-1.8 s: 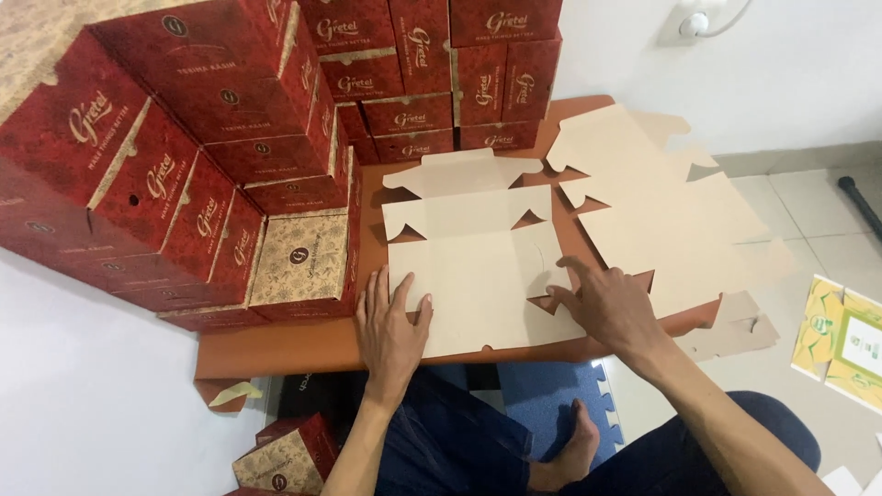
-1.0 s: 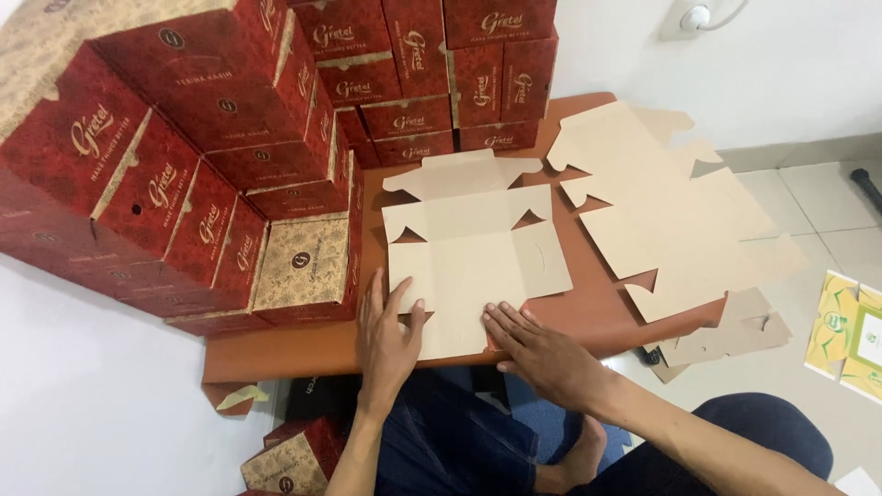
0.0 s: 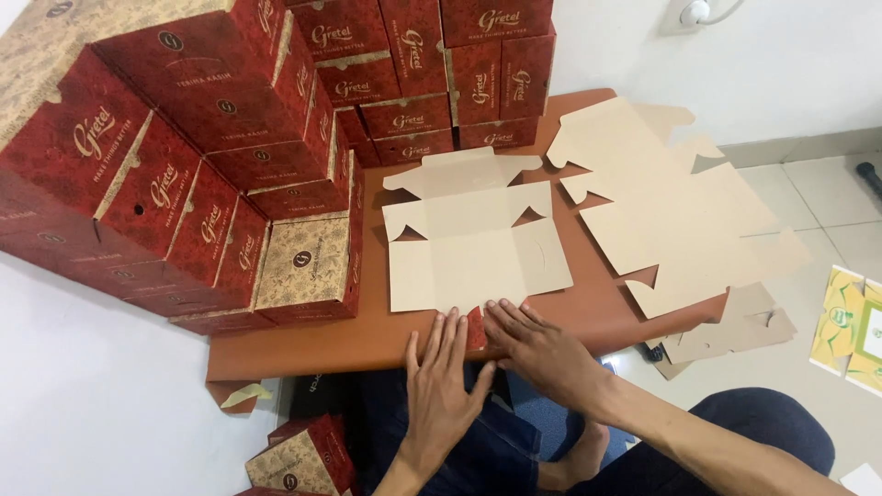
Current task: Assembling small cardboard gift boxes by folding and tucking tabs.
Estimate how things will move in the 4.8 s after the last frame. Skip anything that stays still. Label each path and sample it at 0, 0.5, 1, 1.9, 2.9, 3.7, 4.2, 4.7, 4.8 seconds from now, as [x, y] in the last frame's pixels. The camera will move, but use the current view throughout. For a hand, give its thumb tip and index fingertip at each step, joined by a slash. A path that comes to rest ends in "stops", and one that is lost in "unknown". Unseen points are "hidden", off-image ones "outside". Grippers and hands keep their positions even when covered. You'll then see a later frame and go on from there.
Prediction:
die-cut cardboard gift box blank, red outside and beige inside: [474, 254] [476, 255] [474, 249] [469, 245] [483, 276] [509, 270] [530, 243] [515, 248] [511, 246]
left hand: [494, 366]/[462, 318] [424, 348]/[442, 307] [461, 316]/[455, 308] [470, 315]/[470, 293] [437, 370]/[446, 367] [434, 329]/[446, 303] [434, 289]/[443, 269] [414, 288]/[426, 267] [407, 289]/[433, 252]
right hand: [501, 365]/[485, 315] [544, 331]/[522, 284] [514, 304]/[520, 290] [517, 254]/[516, 219] [555, 227]/[544, 225] [604, 261]/[588, 248] [635, 254]/[614, 227] [617, 320]/[654, 260] [608, 324]/[642, 261]

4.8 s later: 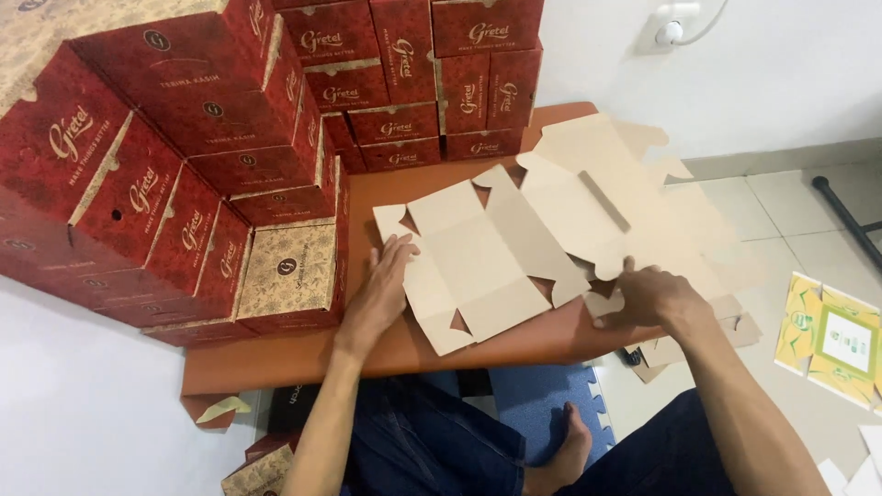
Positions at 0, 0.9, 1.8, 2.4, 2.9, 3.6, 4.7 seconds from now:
die-cut cardboard gift box blank, red outside and beige inside: [493, 249] [477, 250] [474, 223] stops
left hand: [390, 294]/[415, 256] [408, 333]/[429, 306] [436, 270]/[423, 265] [460, 276]/[454, 269] [458, 280]/[456, 265] stops
right hand: [589, 325]/[621, 262] [511, 300]/[498, 289] [473, 271]/[482, 272] [490, 289]/[479, 248] [550, 279]/[539, 278] [486, 256]/[486, 256] [481, 267]/[483, 268]

